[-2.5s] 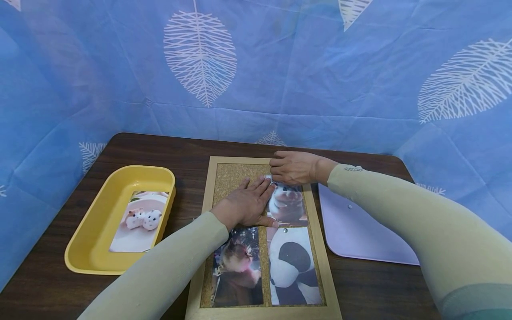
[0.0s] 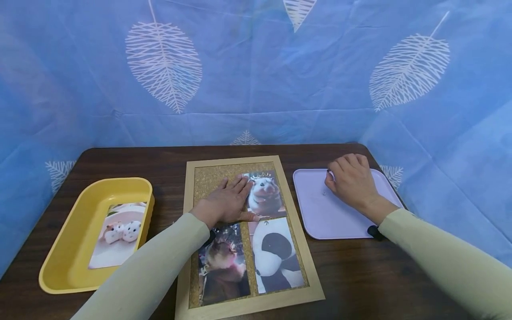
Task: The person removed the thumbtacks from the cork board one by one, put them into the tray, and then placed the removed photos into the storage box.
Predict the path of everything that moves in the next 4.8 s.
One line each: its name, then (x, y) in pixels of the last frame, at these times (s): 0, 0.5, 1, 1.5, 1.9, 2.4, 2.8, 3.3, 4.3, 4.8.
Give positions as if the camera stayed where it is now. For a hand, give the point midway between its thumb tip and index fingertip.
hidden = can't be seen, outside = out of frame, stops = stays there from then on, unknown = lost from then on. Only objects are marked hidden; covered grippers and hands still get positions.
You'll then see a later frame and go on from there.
small metal thumbtack: (329, 172) (330, 179) (331, 185) (333, 191) stops
right hand: (338, 170) (348, 184) (348, 190) (346, 191) (337, 191) (311, 189) (296, 195) (287, 204) stops

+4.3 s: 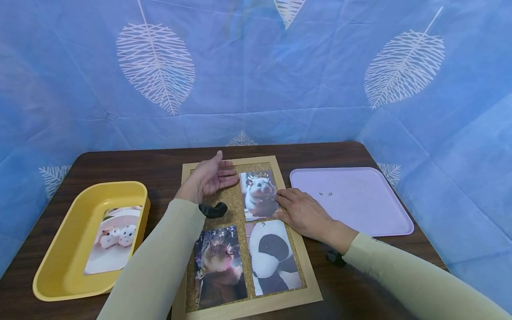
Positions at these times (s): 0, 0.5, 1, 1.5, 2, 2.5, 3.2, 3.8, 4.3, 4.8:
white hamster photo: (260, 196) (260, 194) (260, 194) (260, 194) (256, 189) (245, 182) (227, 183) (192, 185) (155, 190) (105, 201)
left hand: (233, 158) (242, 159) (251, 178) (256, 184) (250, 179) (238, 171) (221, 171) (187, 172) (150, 177) (102, 187)

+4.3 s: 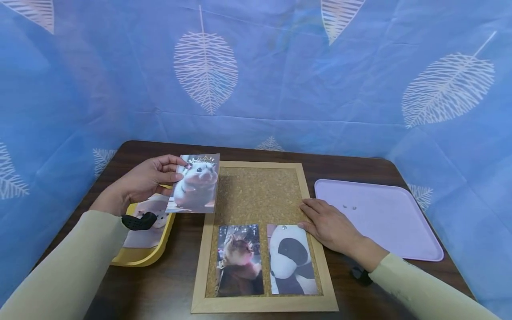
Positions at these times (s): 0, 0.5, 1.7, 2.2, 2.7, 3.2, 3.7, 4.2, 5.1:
white hamster photo: (194, 183) (151, 188) (143, 214) (145, 213) (146, 213) (148, 218) stops
left hand: (190, 171) (148, 175) (145, 200) (147, 199) (148, 200) (143, 205) (148, 193) (173, 199) (234, 249)

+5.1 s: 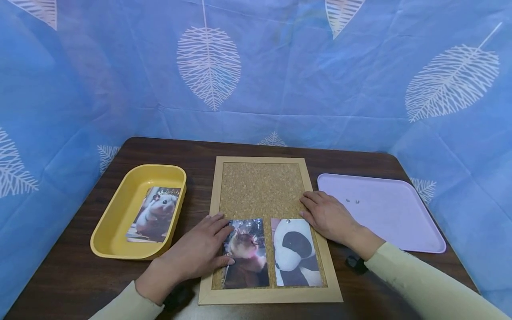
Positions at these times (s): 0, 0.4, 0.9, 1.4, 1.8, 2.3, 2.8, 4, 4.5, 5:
right hand: (308, 205) (302, 204) (262, 204) (246, 218) (244, 222) (241, 225) (240, 226) (241, 223) stops

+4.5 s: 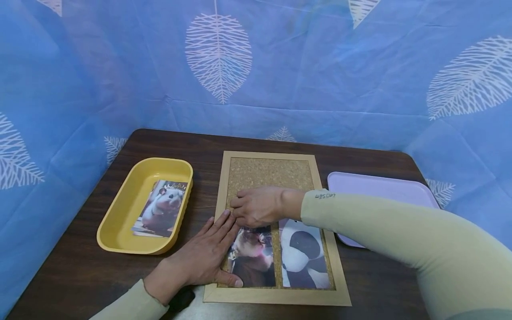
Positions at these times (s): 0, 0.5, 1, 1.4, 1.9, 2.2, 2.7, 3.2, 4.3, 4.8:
small metal thumbtack: hidden hidden hidden hidden hidden hidden hidden hidden (335, 181) (378, 183)
right hand: (247, 222) (249, 219) (247, 221) (247, 220) (247, 221) (246, 221) (250, 216) (256, 212) (344, 180) (387, 183)

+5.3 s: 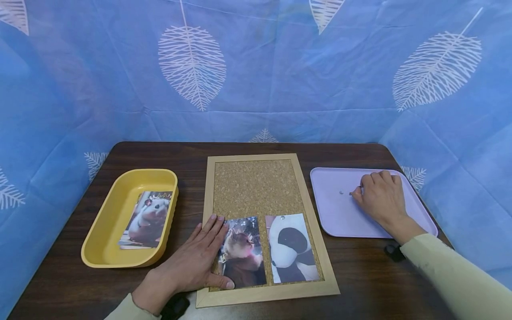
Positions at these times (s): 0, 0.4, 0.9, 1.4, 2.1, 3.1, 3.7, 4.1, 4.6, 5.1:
dark koala photo: (240, 251) (240, 251) (240, 251) (240, 251) (240, 251) (240, 251) (241, 250) (239, 248) (239, 245) (235, 233)
right hand: (369, 188) (372, 191) (371, 192) (342, 189) (275, 226) (261, 250) (261, 251) (260, 251) (261, 250) (274, 242)

